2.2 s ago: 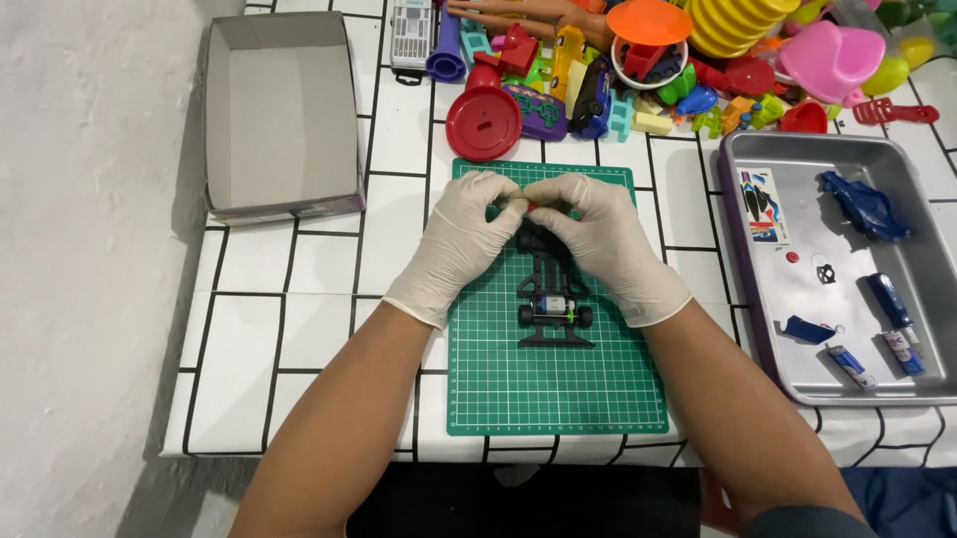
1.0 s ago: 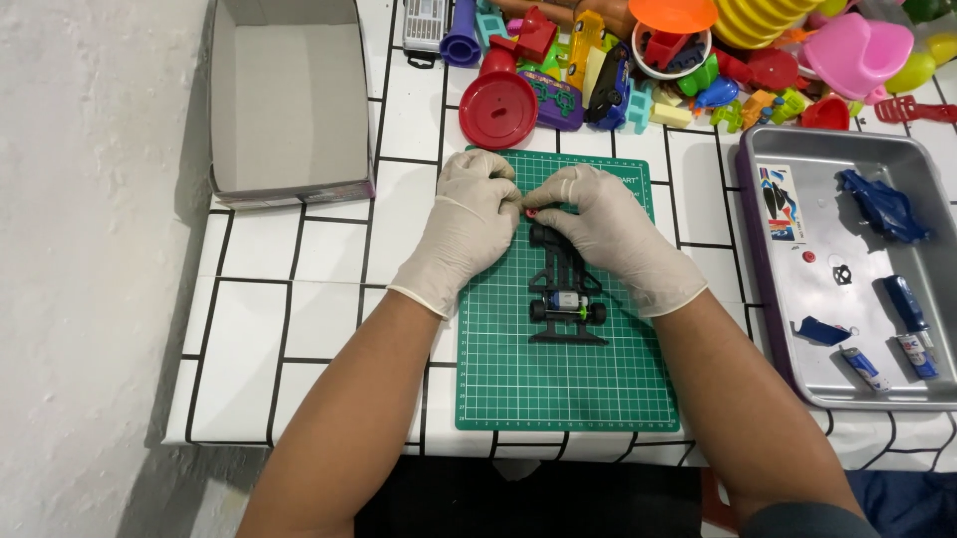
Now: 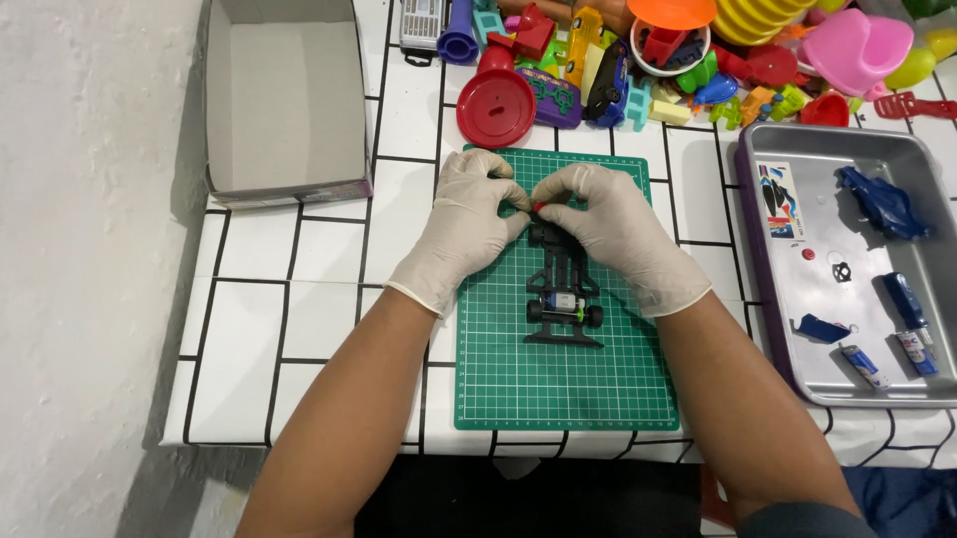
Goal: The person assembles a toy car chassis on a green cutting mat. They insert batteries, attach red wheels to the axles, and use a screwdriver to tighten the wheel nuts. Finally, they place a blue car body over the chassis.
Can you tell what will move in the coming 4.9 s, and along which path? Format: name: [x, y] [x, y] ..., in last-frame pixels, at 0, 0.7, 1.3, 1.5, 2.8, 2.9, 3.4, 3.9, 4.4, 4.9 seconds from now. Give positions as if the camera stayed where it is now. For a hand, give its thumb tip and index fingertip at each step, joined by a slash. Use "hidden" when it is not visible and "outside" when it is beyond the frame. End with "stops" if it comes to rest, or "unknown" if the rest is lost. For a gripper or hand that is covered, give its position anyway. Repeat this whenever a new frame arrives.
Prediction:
black toy car chassis: [562, 281] [565, 277] [568, 280] [569, 280] [578, 278] [579, 278] [578, 277] [580, 276] [583, 268] [587, 272]
small red roller wheel: [537, 208] [543, 202] [547, 202] [548, 203] [562, 200] [562, 200] [564, 200] [566, 200] [575, 190] hidden
left hand: [524, 217]/[523, 209] [542, 212]/[531, 202] [547, 203]/[540, 201] [550, 204]/[545, 204] [556, 192]/[564, 192] [570, 193]/[569, 202] [571, 191]/[569, 202] [570, 186]/[566, 203] [574, 217]/[566, 223] [587, 223]/[573, 226]
right hand: [538, 215]/[533, 201] [544, 209]/[534, 190] [553, 206]/[540, 193] [551, 208]/[537, 189] [570, 213]/[562, 182] [570, 216]/[561, 184] [568, 210]/[559, 180] [567, 212]/[563, 180] [577, 204]/[575, 174] [575, 186]/[568, 182]

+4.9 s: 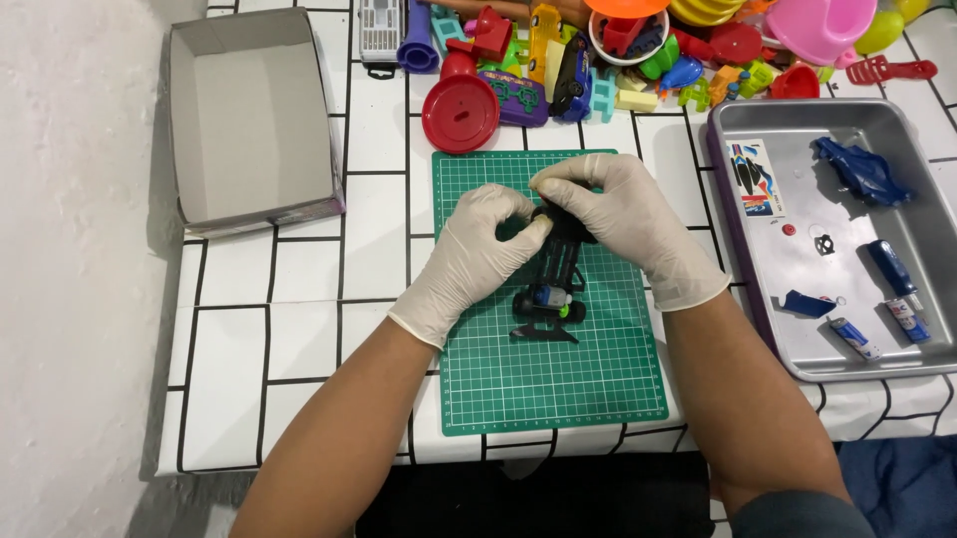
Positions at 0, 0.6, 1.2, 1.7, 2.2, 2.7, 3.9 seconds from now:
black toy car chassis: [556, 269] [558, 268] [557, 265] [558, 262] [559, 255] [561, 262] [543, 253]
small red roller wheel: hidden hidden [540, 187] [540, 184] [543, 181] [542, 185] [522, 176]
left hand: [550, 221]/[539, 225] [560, 243]/[539, 248] [561, 238]/[541, 244] [558, 237]/[546, 238] [556, 226]/[556, 232] [558, 233]/[563, 216] [550, 223]/[539, 208]
right hand: [536, 185]/[531, 181] [532, 184]/[532, 191] [538, 170]/[531, 174] [560, 173]/[538, 158] [795, 199]/[792, 178] [790, 224]/[775, 219] [630, 276]/[627, 267]

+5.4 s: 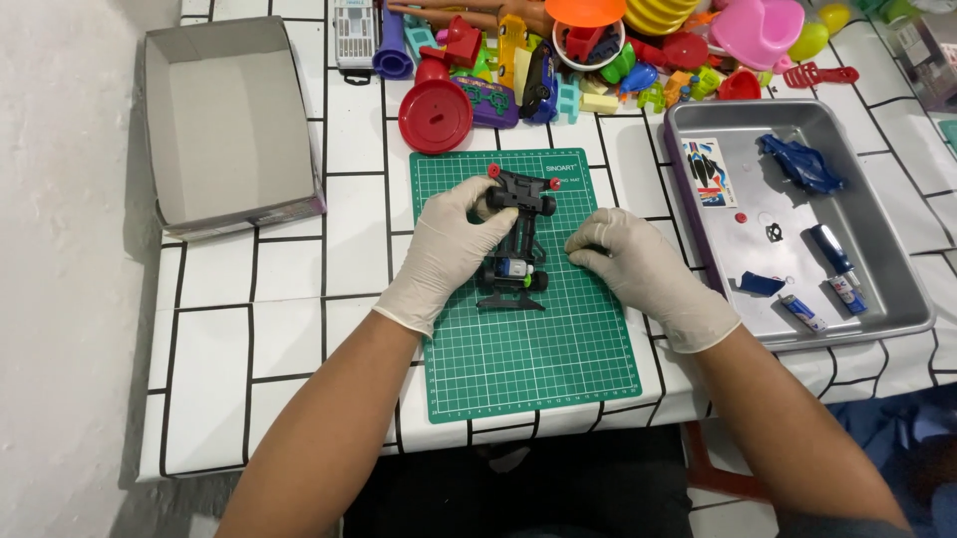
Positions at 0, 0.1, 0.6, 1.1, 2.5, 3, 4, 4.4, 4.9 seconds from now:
black toy car chassis: [516, 242] [516, 243] [527, 246] [532, 245] [538, 243] [540, 244] [537, 254] [537, 259] [540, 247]
small red roller wheel: [493, 170] [493, 172] [512, 172] [514, 173] [521, 175] [522, 175] hidden hidden [524, 179]
left hand: [515, 214]/[509, 203] [516, 214]/[510, 204] [530, 221]/[520, 188] [530, 219]/[518, 174] [536, 214]/[524, 173] [540, 216]/[526, 175] [535, 223]/[523, 176] [536, 227]/[526, 177] [538, 219]/[526, 177]
right hand: [571, 259]/[569, 251] [572, 260]/[574, 252] [567, 211]/[569, 202] [528, 171]/[532, 165] [524, 169]/[527, 166] [523, 170]/[527, 168] [529, 172]/[535, 177] [530, 175]/[542, 184] [530, 183]/[539, 175]

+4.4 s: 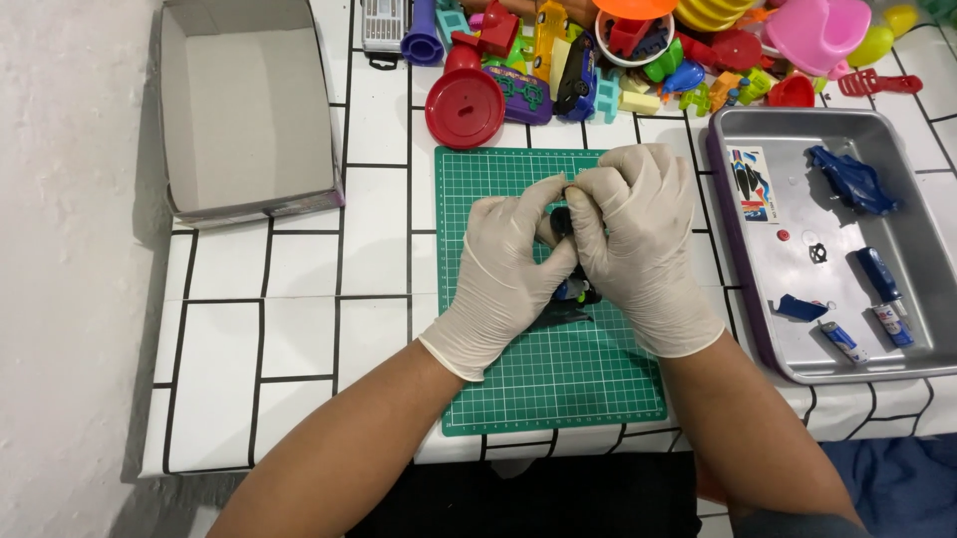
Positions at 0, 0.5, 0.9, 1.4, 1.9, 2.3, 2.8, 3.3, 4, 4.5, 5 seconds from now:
black toy car chassis: [573, 276] [577, 264] [561, 241] [505, 196] [511, 205] [514, 208] [516, 211] [517, 210] [533, 228] [574, 251] [580, 262]
small red roller wheel: hidden [566, 189] [537, 171] [449, 129] [464, 136] [469, 138] [475, 138] [474, 137] [503, 151] [555, 181] [566, 190]
left hand: [572, 240]/[567, 186] [575, 232]/[567, 187] [557, 219]/[543, 171] [486, 170]/[463, 139] [495, 176]/[475, 141] [497, 180]/[479, 144] [500, 181]/[482, 144] [501, 181]/[483, 144] [526, 198]/[508, 151] [569, 223]/[561, 172] [576, 228]/[565, 181]
right hand: [574, 186]/[585, 196] [574, 195]/[584, 187] [618, 176]/[620, 170] [606, 219]/[599, 199] [605, 193]/[596, 176] [601, 188]/[590, 171] [597, 185]/[592, 173] [587, 189]/[584, 180] [590, 159]/[591, 154] [577, 179]/[578, 177] [576, 181]/[578, 179]

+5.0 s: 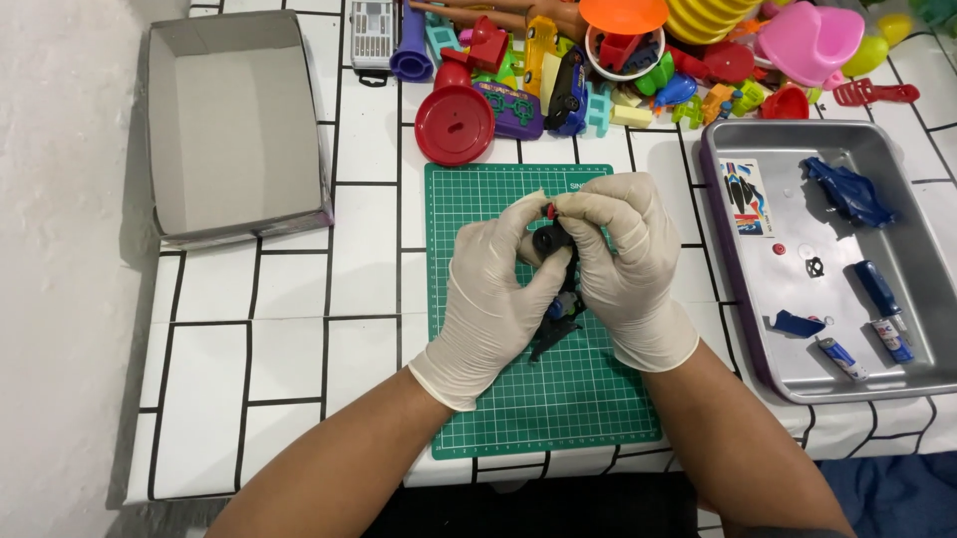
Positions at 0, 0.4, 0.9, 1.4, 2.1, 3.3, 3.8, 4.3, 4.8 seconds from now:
black toy car chassis: [565, 284] [564, 285] [565, 286] [563, 295] [564, 304] [567, 288] [563, 295] [564, 290] [567, 288]

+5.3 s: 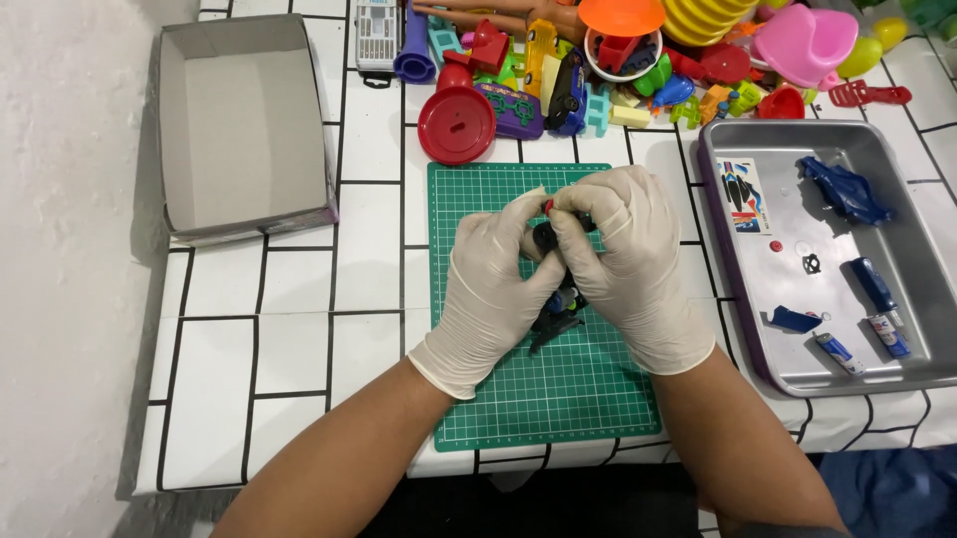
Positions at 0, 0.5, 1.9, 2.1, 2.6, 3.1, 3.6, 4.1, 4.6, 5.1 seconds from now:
black toy car chassis: [564, 285] [556, 261] [544, 255] [546, 253] [544, 250] [545, 251] [549, 252] [542, 247] [542, 248] [545, 254]
small red roller wheel: [549, 206] [524, 192] [514, 191] [515, 187] [505, 179] [505, 180] [509, 182] [502, 177] [506, 175] [523, 178]
small red roller wheel: [825, 315] [825, 315] hidden hidden [641, 337] [594, 328] [588, 330] [586, 321] [584, 325] [578, 335]
left hand: [560, 247]/[546, 201] [553, 235]/[524, 192] [535, 230]/[515, 192] [539, 229]/[514, 184] [528, 220]/[508, 187] [532, 218]/[513, 187] [539, 220]/[517, 187] [536, 212]/[514, 183] [545, 212]/[520, 179] [540, 217]/[547, 214]
right hand: [556, 199]/[559, 204] [622, 183]/[618, 170] [834, 329]/[825, 330] [834, 326]/[837, 332] [635, 352]/[632, 320] [588, 338]/[589, 311] [587, 340]/[585, 313] [577, 343]/[583, 311] [715, 360]/[726, 340] [837, 339]/[822, 327]

